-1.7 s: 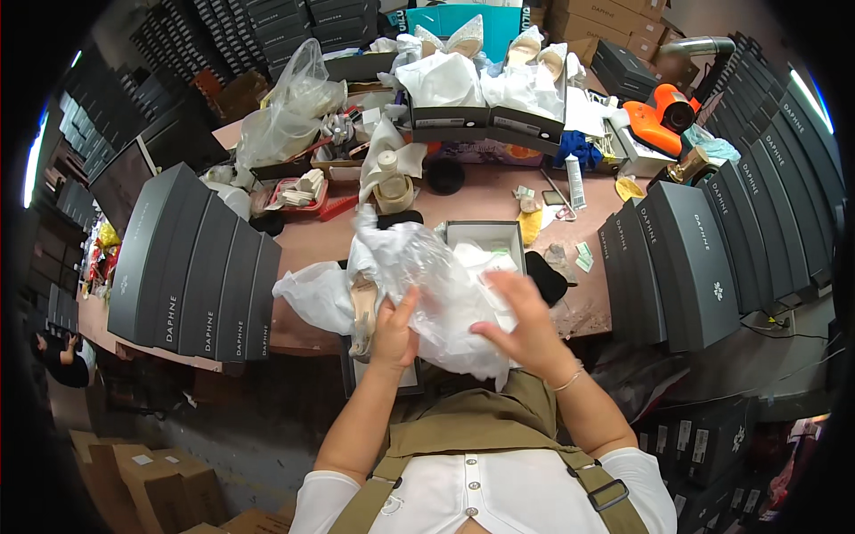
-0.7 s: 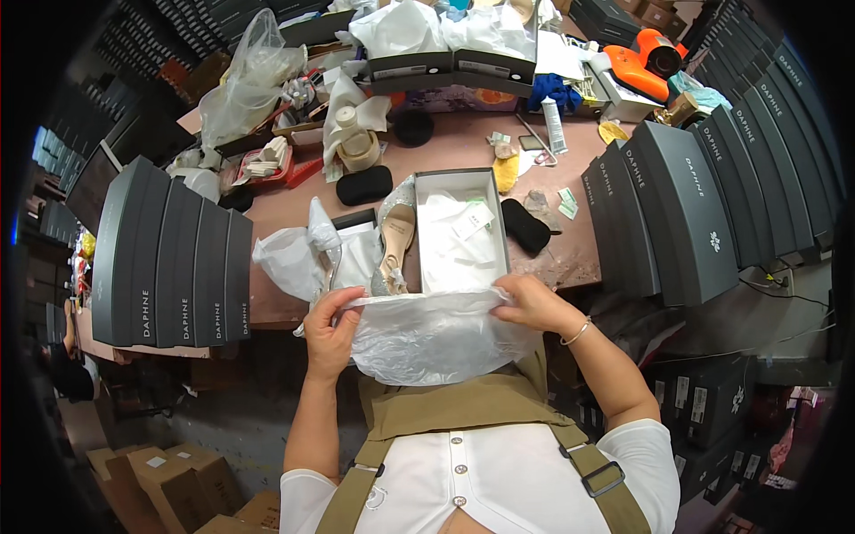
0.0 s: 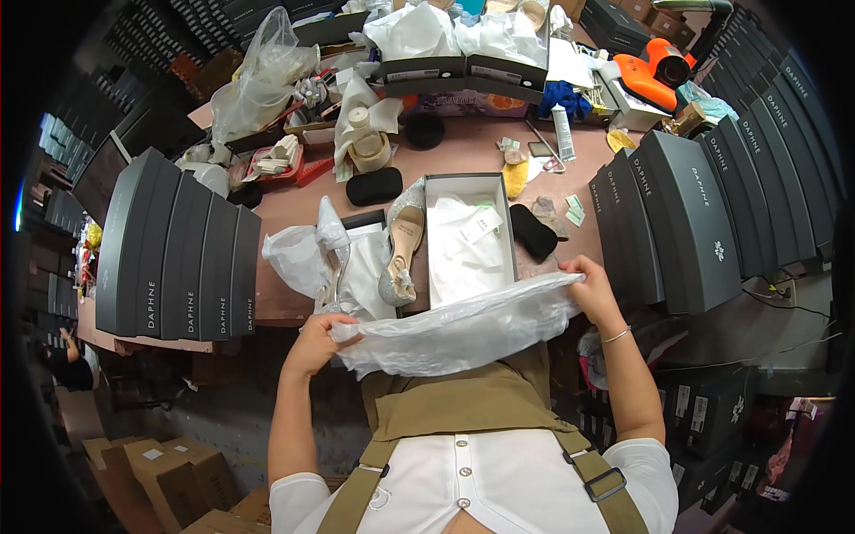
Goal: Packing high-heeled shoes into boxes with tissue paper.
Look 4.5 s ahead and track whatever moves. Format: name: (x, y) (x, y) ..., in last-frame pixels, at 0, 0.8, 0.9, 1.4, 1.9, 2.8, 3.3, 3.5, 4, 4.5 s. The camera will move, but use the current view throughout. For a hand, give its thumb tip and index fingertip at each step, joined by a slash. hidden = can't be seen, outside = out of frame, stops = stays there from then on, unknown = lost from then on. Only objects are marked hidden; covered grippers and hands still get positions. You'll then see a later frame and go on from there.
translucent white tissue paper: (457, 328) (452, 318) (448, 318) (419, 322) (409, 320) (494, 247) (514, 214) (509, 201) (417, 297) (426, 297)
silver glitter high-heeled shoe: (403, 243) (403, 243) (403, 243) (403, 243) (403, 243) (403, 243) (411, 247) (398, 255) (426, 388) (461, 381)
left hand: (355, 333)/(357, 326) (330, 307)/(338, 310) (336, 310)/(341, 305) (301, 310)/(320, 276) (302, 309)/(323, 279) (358, 246)/(369, 245) (408, 255)/(398, 250) (397, 261)/(398, 255) (403, 345)/(437, 331) (435, 337)/(436, 310)
right hand: (560, 277)/(566, 273) (590, 299)/(584, 299) (600, 290)/(594, 285) (540, 331)/(536, 320) (506, 317)/(503, 311) (523, 270)/(519, 266) (544, 233)/(537, 216) (544, 209)/(532, 190) (452, 331)/(451, 321) (486, 338)/(473, 322)

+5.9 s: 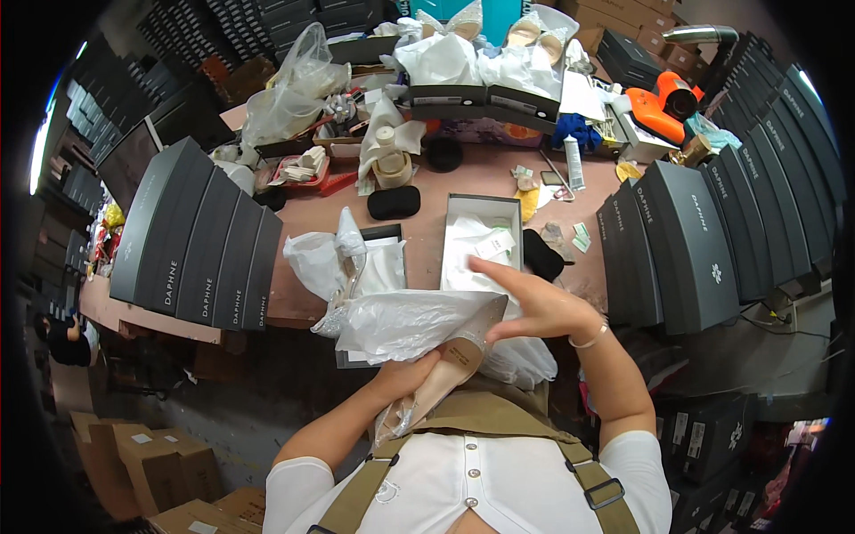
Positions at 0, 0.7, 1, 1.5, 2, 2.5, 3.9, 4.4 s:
translucent white tissue paper: (427, 324) (485, 342) (475, 357) (475, 357) (478, 352) (471, 326) (448, 298) (441, 288)
silver glitter high-heeled shoe: (441, 376) (437, 389) (451, 373) (441, 376) (439, 377) (424, 374) (454, 356) (456, 346)
left hand: (442, 350)/(440, 332) (442, 360)/(449, 328) (458, 368)/(460, 331) (459, 372)/(460, 332) (458, 365)/(462, 337) (440, 348)/(443, 321) (443, 325)/(427, 282) (441, 321)/(427, 286)
right hand: (488, 310)/(473, 282) (473, 386)/(476, 379) (511, 323)/(509, 313) (522, 319)/(522, 315) (523, 318)/(522, 311) (526, 327)/(533, 326) (455, 355)/(453, 340) (458, 314)/(459, 269)

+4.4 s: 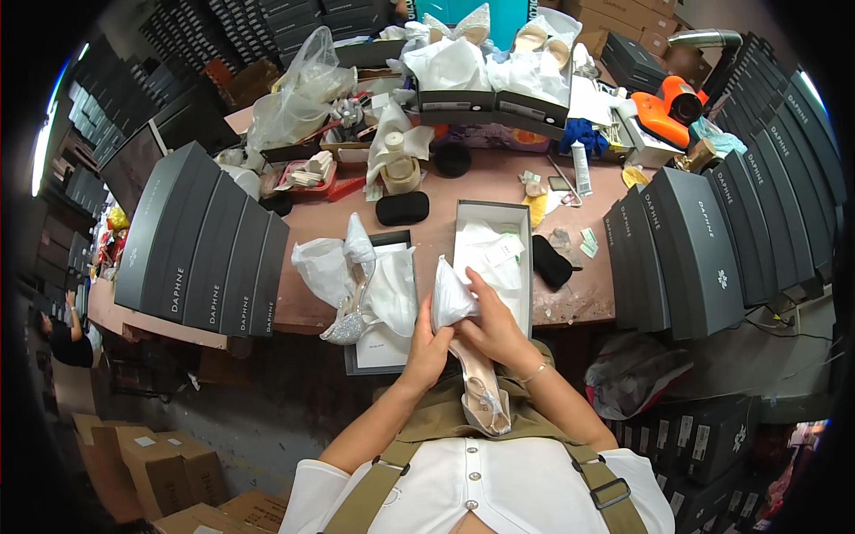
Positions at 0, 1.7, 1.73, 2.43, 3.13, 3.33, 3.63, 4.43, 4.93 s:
translucent white tissue paper: (450, 294) (491, 220) (494, 215) (484, 375) (470, 362) (470, 332) (470, 287) (475, 287) (463, 293)
silver glitter high-heeled shoe: (469, 352) (497, 253) (502, 250) (479, 308) (465, 295) (479, 276) (446, 340) (472, 352) (465, 359)
silver glitter high-heeled shoe: (355, 280) (380, 265) (378, 258) (422, 311) (406, 300) (389, 293) (384, 278) stops
left hand: (451, 326)/(435, 291) (373, 287)/(383, 268) (370, 277)/(378, 259) (407, 288)/(438, 296) (397, 296)/(413, 303) (395, 286)/(394, 285) (440, 303)/(446, 279) (460, 315)/(456, 278) (459, 337)/(468, 321)
right hand: (467, 320)/(469, 275) (508, 271)/(493, 254) (508, 266)/(496, 248) (489, 272)/(462, 283) (479, 283)/(464, 290) (486, 292)/(477, 287) (459, 375)/(440, 362) (493, 309)/(476, 277) (475, 321)/(467, 280)

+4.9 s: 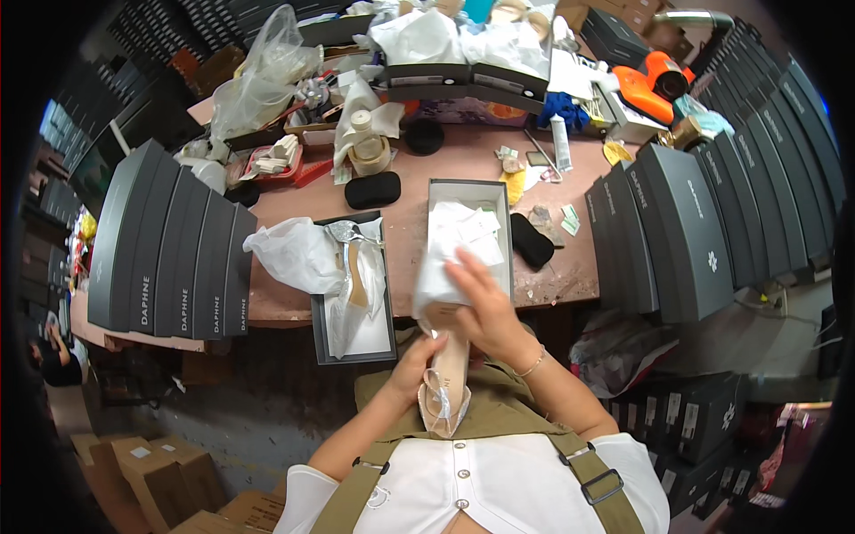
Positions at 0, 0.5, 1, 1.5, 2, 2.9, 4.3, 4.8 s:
translucent white tissue paper: (441, 280) (530, 205) (516, 223) (539, 191) (552, 206) hidden hidden hidden
silver glitter high-heeled shoe: (448, 350) (516, 265) (523, 282) (543, 258) (578, 301) (553, 325) hidden hidden
silver glitter high-heeled shoe: (354, 278) (354, 278) (354, 278) (354, 278) hidden hidden (338, 268) (416, 335)
white fabric dust bag: (468, 232) (468, 232) (467, 242) (474, 209) (514, 149) (536, 240) (562, 259) (561, 250)
left hand: (439, 326)/(448, 308) (447, 249)/(450, 223) (451, 202)/(439, 202) (456, 187)/(451, 184) (463, 90)/(473, 63) (506, 302)/(523, 295) (355, 302)/(341, 294) (289, 276)/(275, 254)
right hand: (455, 310)/(444, 267) (511, 347)/(517, 276) (565, 341)/(524, 292) (575, 326)/(545, 262) (641, 382)/(577, 307) (570, 334)/(524, 288) (579, 322)/(572, 299) (503, 324)/(463, 327)

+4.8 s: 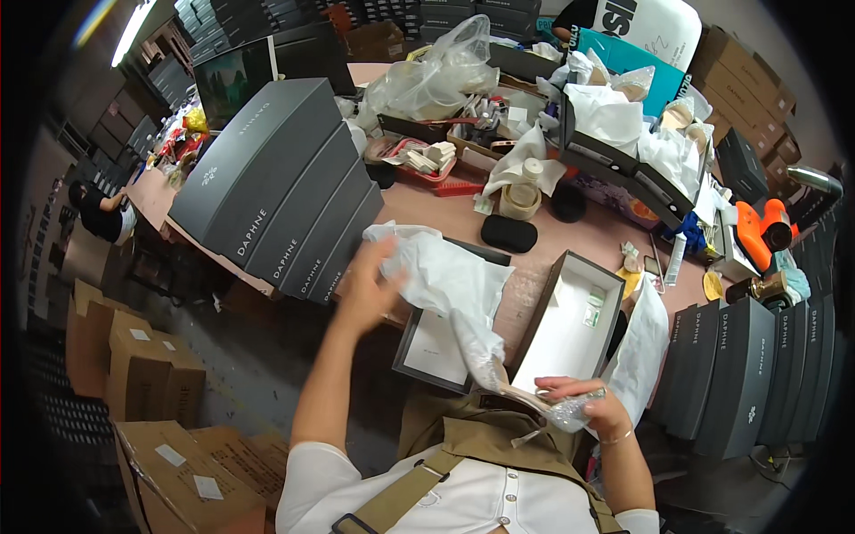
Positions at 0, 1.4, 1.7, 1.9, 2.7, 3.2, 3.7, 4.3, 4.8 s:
silver glitter high-heeled shoe: (518, 390) (609, 366) (590, 373) (610, 386) hidden hidden hidden hidden hidden
white fabric dust bag: (639, 350) (639, 350) (639, 350) (639, 350) (639, 350) (639, 350) (639, 350) (639, 350) (644, 304)
white fabric dust bag: (434, 271) (583, 301) (545, 297) (578, 295) (620, 339) (506, 286) (612, 385) (652, 389) (679, 385)
left hand: (410, 282)/(403, 254) (527, 368)/(573, 358) (493, 294)/(499, 281) (585, 349)/(609, 333) (583, 458)/(609, 451) (473, 320)/(474, 306) (541, 402)/(583, 378) (541, 346)/(559, 344) (607, 276)/(603, 269)
right hand: (590, 407)/(550, 395) (655, 385)/(608, 360) (648, 400)/(598, 375) (661, 411)/(613, 375) (625, 382)/(614, 342) (480, 398)/(484, 364) (597, 403)/(590, 379) (656, 430)/(646, 404) (645, 424)/(637, 399)

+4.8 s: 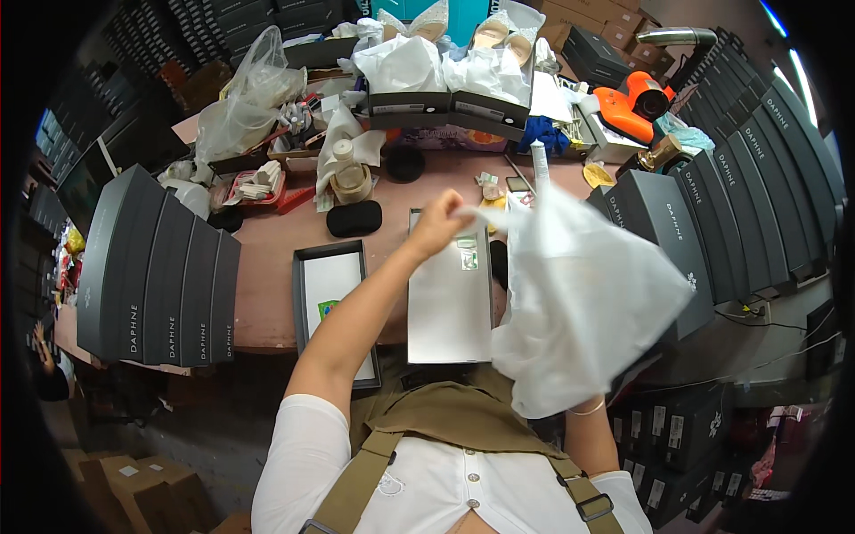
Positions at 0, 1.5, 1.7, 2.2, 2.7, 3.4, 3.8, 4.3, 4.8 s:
white fabric dust bag: (505, 230) (490, 330) (490, 330) (490, 330) hidden hidden hidden hidden hidden
white fabric dust bag: (588, 294) (590, 275) (532, 284) (507, 299) (445, 276) (438, 282) (439, 285) hidden hidden
gray shoebox base with white interior: (450, 287) (450, 287) (450, 287) (450, 287) (450, 287) (450, 287) (450, 287) (430, 288) (652, 226)
gray Daphne shoebox lid: (333, 312) (333, 312) (333, 312) (333, 312) (333, 312) (359, 284) (371, 275) (427, 277) (667, 215)
left hand: (467, 217)/(460, 211) (504, 270)/(517, 280) (522, 307)/(528, 279) (463, 268)/(446, 236) (380, 328)/(364, 313) (375, 347)/(369, 338) (371, 351)/(373, 333) (393, 294)/(395, 289) (498, 340)/(503, 266)
right hand: (565, 347)/(547, 324) (603, 223)/(599, 208) (523, 335)/(500, 319) (519, 377)/(538, 308) (449, 299)/(470, 261) (451, 264)/(453, 254) (462, 260)/(463, 236) (453, 263)/(466, 275) (705, 226)/(686, 210)

